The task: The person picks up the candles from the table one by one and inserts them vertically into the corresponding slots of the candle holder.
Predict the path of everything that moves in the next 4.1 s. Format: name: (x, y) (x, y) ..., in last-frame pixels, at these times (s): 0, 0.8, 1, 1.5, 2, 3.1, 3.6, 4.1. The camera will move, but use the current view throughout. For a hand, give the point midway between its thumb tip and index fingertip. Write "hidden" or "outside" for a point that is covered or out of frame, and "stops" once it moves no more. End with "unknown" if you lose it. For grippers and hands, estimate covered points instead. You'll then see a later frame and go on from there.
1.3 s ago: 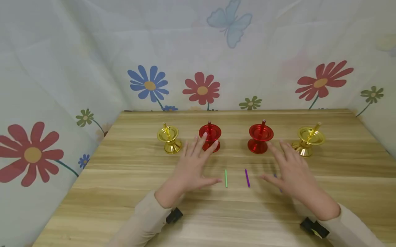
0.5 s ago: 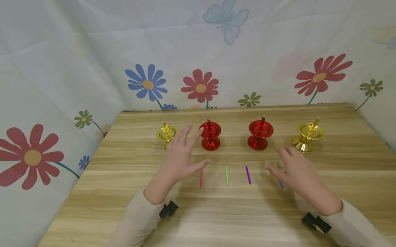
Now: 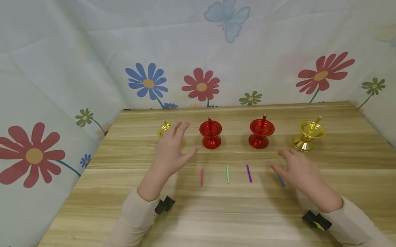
blue candle: (282, 180) (282, 180) (282, 180) (282, 180) (282, 180) (283, 177) (280, 171) (280, 173)
left hand: (190, 134) (167, 124) (162, 123) (155, 126) (155, 129) stops
right hand: (268, 158) (268, 164) (269, 166) (271, 168) (272, 170) (277, 173) (278, 175) (277, 176)

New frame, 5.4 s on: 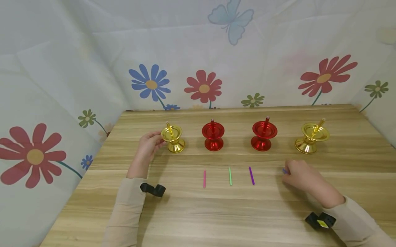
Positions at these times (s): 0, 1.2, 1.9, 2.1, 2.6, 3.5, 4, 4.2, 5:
blue candle: (285, 172) (282, 168) (281, 164) (280, 163) (277, 160) (263, 146) (256, 141) (251, 139) (234, 136)
right hand: (281, 175) (277, 171) (274, 164) (272, 163) (270, 159) (258, 149) (251, 143) (246, 141) (229, 135)

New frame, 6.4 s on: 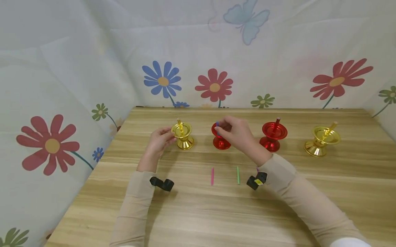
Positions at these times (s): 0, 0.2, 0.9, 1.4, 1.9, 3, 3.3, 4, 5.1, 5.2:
blue candle: (217, 128) (214, 126) (199, 125) (190, 116) (184, 110) (179, 111) stops
right hand: (213, 128) (209, 127) (195, 126) (187, 117) (180, 110) (175, 111) (175, 111) (174, 113) (178, 113) (180, 114)

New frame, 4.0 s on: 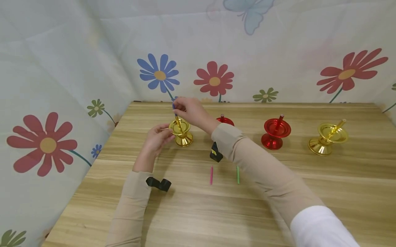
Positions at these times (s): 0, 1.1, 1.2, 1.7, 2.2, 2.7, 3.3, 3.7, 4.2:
left hand: (168, 127) (168, 128) (166, 127) (159, 123) (162, 118) (184, 117) (199, 119) (204, 123) (208, 124)
right hand: (170, 110) (175, 111) (177, 111) (184, 113) (200, 116) (220, 123) (237, 136) (248, 149) (254, 164)

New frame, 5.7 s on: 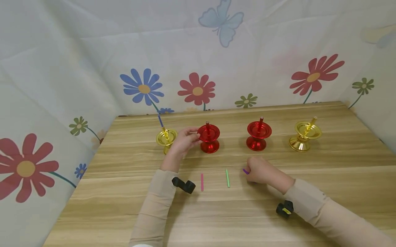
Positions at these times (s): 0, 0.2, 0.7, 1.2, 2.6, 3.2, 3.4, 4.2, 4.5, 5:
purple candle: (246, 172) (246, 172) (245, 174) (243, 170) (232, 143) (222, 131) (220, 129) (209, 117) stops
right hand: (246, 174) (246, 174) (246, 175) (241, 172) (230, 146) (218, 131) (215, 129) (206, 118) (204, 116) (204, 115)

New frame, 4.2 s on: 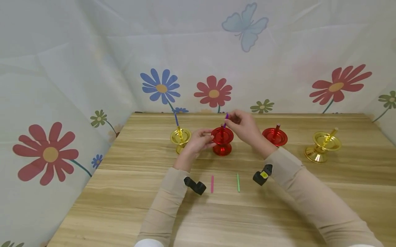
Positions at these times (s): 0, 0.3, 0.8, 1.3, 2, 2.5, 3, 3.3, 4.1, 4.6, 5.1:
left hand: (210, 133) (210, 133) (210, 133) (210, 133) (210, 134) (210, 134) (210, 133) (210, 133) (205, 133) (218, 139) (229, 149)
right hand: (221, 121) (220, 118) (220, 117) (218, 119) (218, 118) (217, 119) (217, 119) (217, 119) (245, 119) (274, 120) (285, 126)

